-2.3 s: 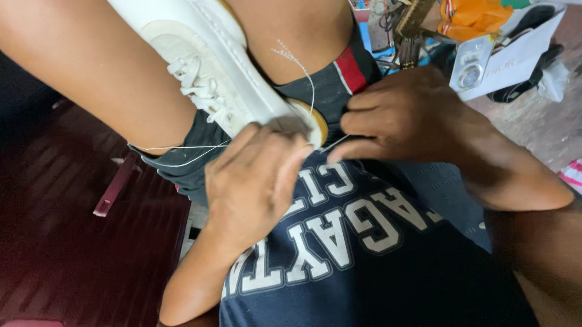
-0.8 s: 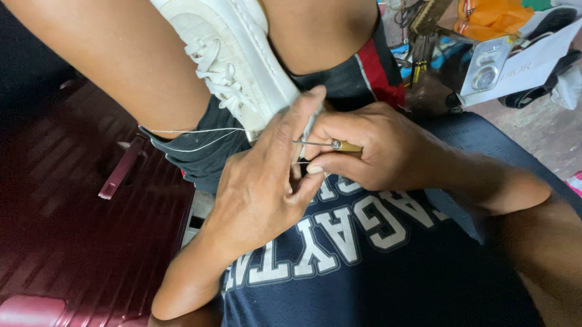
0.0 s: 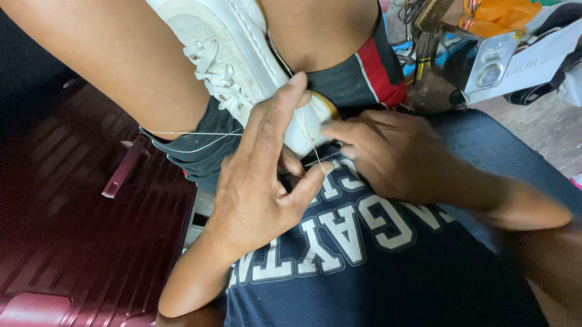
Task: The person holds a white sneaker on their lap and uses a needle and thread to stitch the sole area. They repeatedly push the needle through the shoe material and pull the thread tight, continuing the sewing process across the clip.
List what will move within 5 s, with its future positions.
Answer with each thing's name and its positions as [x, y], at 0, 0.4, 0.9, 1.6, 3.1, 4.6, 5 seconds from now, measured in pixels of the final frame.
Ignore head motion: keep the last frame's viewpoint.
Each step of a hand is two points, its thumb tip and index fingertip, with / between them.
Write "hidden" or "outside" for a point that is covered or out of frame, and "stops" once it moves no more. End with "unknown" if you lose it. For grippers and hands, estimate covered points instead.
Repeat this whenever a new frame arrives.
white sneaker: [247, 65] [252, 78] [254, 82] [246, 79] [243, 79] [253, 72] [253, 74]
stitching awl with wooden handle: [345, 144] [350, 142] [339, 136] [322, 129] [347, 139] [322, 133] [324, 132]
white sewing thread: [316, 153] [194, 136] [188, 144] [242, 139] [195, 124] [200, 133] [200, 133]
left hand: [323, 172]/[294, 90] [249, 150]/[231, 153] [137, 148]/[122, 173] [241, 152]/[228, 179] [274, 157]/[258, 157] [294, 144]/[292, 133] [295, 144]/[292, 133]
right hand: [359, 148]/[343, 125] [328, 171]/[326, 120] [306, 165]/[306, 104] [319, 135]/[323, 127] [324, 149]/[338, 158] [356, 139]/[335, 129] [348, 139]/[329, 127]

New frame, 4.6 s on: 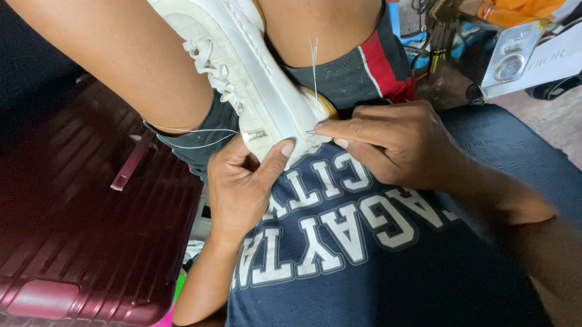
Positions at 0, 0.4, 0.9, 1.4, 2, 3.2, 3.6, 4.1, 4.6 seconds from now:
white sneaker: [247, 73] [247, 74] [244, 75] [248, 85] [254, 92] [247, 80] [248, 80] [244, 82] [235, 85]
stitching awl with wooden handle: [318, 133] [319, 132] [308, 132] [323, 129] [339, 126] [308, 135] [308, 131] [331, 124] [369, 116]
white sewing thread: [200, 132] [200, 132] [200, 132] [200, 132] [248, 166] [185, 139] [180, 137] [326, 125] [338, 125]
left hand: [289, 145]/[288, 133] [290, 144]/[288, 133] [294, 144]/[291, 131] [249, 160]/[252, 161] [249, 176]/[231, 157] [254, 153]/[268, 142] [256, 149]/[266, 136] [260, 156]/[269, 137] [242, 160]/[227, 154]
right hand: [353, 138]/[331, 128] [344, 139]/[324, 127] [333, 148]/[320, 124] [302, 136]/[320, 135] [322, 130]/[328, 123] [308, 140]/[319, 134] [319, 133]/[318, 127] [318, 141]/[357, 125] [348, 137]/[403, 119]

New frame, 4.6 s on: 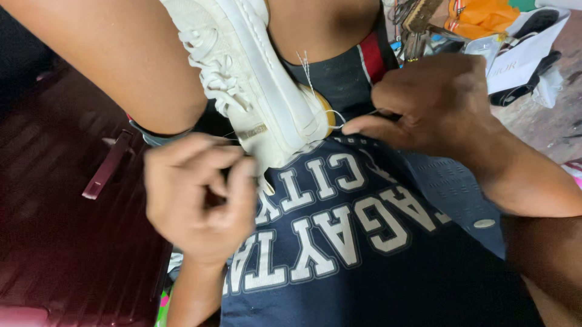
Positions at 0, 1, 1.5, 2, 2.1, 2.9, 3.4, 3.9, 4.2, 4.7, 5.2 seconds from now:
white sneaker: [247, 73] [238, 68] [364, 118] [245, 68] [238, 63] [250, 68] [249, 70] [250, 66] [254, 66] [246, 73] [247, 75]
stitching awl with wooden handle: [375, 113] [369, 137] [425, 180] [396, 164] [390, 160] [333, 128] [368, 106] [337, 110] [363, 109] [352, 94] [340, 78]
white sewing thread: [338, 123] [328, 148] [327, 183] [215, 150] [309, 156] [199, 160] [193, 131] [198, 137] [194, 136] [188, 136] [179, 140]
left hand: [251, 154]/[237, 146] [300, 162]/[306, 113] [420, 227]/[405, 145] [334, 177]/[293, 97] [328, 176]/[284, 92] [139, 173]/[143, 216] [240, 156]/[222, 131] [229, 155]/[218, 183] [236, 165]/[233, 154] [245, 157]/[224, 179] [264, 169]/[246, 153]
right hand: [353, 134]/[407, 117] [355, 168]/[359, 158] [402, 182]/[389, 170] [395, 114]/[384, 105] [376, 133]/[362, 116] [301, 150]/[304, 102] [351, 121]/[321, 67] [336, 132]/[336, 116] [339, 131]/[352, 125] [285, 139]/[297, 143] [330, 90]/[333, 108]

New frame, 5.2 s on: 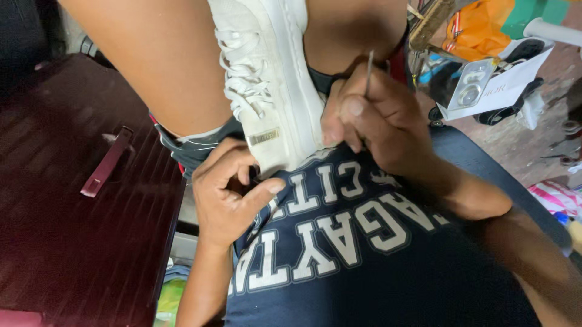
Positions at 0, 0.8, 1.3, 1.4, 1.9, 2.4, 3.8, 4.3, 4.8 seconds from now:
white sneaker: [271, 77] [276, 68] [274, 65] [273, 68] [277, 67] [279, 76] [282, 77] [272, 79] [270, 73]
stitching awl with wooden handle: [367, 86] [340, 131] [338, 126] [337, 124] [345, 122] [353, 119] [366, 111] [338, 122] [334, 127]
white sewing thread: [195, 139] [206, 134] [206, 134] [206, 134] [206, 134] [185, 158] [250, 159] [207, 147] [344, 86]
left hand: [279, 172]/[261, 155] [306, 141]/[305, 121] [308, 139]/[307, 122] [308, 139]/[308, 122] [310, 134]/[309, 115] [155, 159]/[163, 171] [246, 165]/[240, 165] [253, 151]/[265, 142] [289, 143]/[299, 128]
right hand: [357, 98]/[357, 116] [368, 136]/[348, 123] [363, 135]/[345, 121] [364, 139]/[347, 120] [349, 135]/[341, 123] [336, 126]/[346, 122] [350, 123]/[354, 115] [342, 130]/[344, 123] [341, 134]/[346, 127]

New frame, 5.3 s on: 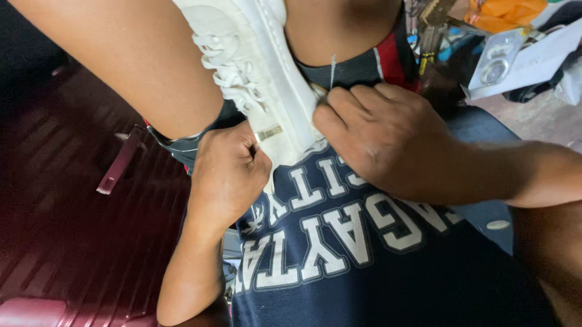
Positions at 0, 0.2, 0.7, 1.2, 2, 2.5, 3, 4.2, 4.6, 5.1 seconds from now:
white sneaker: [255, 73] [260, 75] [239, 79] [230, 65] [244, 62] [243, 62] [245, 65] [261, 75] [252, 76] [257, 77]
stitching awl with wooden handle: [343, 115] [353, 110] [377, 97] [361, 111] [336, 133] [319, 131] hidden [347, 123] [311, 128] [329, 126]
white sewing thread: [332, 73] [333, 84] [335, 114] [329, 143] [304, 150] [285, 144] [309, 149] [198, 125] [204, 129] [204, 116]
left hand: [268, 141]/[281, 129] [268, 143]/[279, 135] [221, 150]/[218, 140] [304, 132]/[298, 124] [325, 151]/[292, 77] [323, 169]/[272, 94] [327, 164]/[259, 78] [220, 156]/[206, 136] [242, 149]/[232, 164] [242, 158]/[234, 142]
right hand: [341, 124]/[341, 119] [326, 129]/[348, 126] [350, 118]/[406, 102] [335, 167]/[352, 130] [323, 151]/[330, 137] [306, 145]/[305, 134] [373, 107]/[360, 90] [335, 156]/[318, 90] [319, 123]/[315, 114] [336, 135]/[337, 125]

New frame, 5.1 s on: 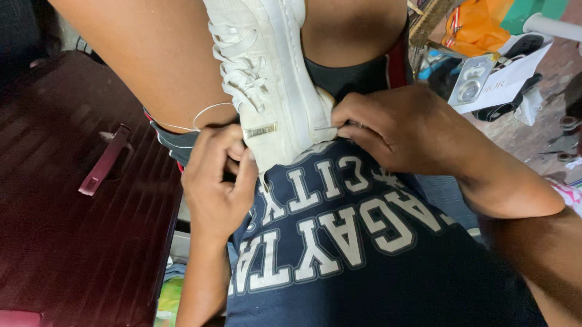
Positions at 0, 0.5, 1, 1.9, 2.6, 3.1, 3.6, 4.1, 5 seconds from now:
white sneaker: [268, 74] [260, 76] [273, 71] [269, 64] [262, 71] [260, 74] [283, 83] [269, 80] [256, 70]
stitching awl with wooden handle: [336, 126] [334, 141] [300, 161] [324, 129] [315, 127] [321, 122] [379, 107] [360, 121] [327, 128]
white sewing thread: [211, 111] [215, 115] [218, 138] [221, 117] [221, 117] [221, 117] [254, 155] [252, 162] [338, 94]
left hand: [247, 155]/[241, 139] [269, 154]/[249, 164] [261, 163]/[235, 185] [299, 144]/[292, 125] [302, 145]/[296, 127] [249, 147]/[247, 136] [254, 170]/[228, 145] [233, 156]/[249, 156] [274, 148]/[283, 140]
right hand: [343, 135]/[344, 125] [325, 155]/[334, 162] [296, 158]/[309, 155] [358, 139]/[333, 126] [349, 140]/[336, 126] [325, 128]/[318, 122] [364, 119]/[356, 110] [341, 130]/[346, 122] [338, 139]/[337, 124]

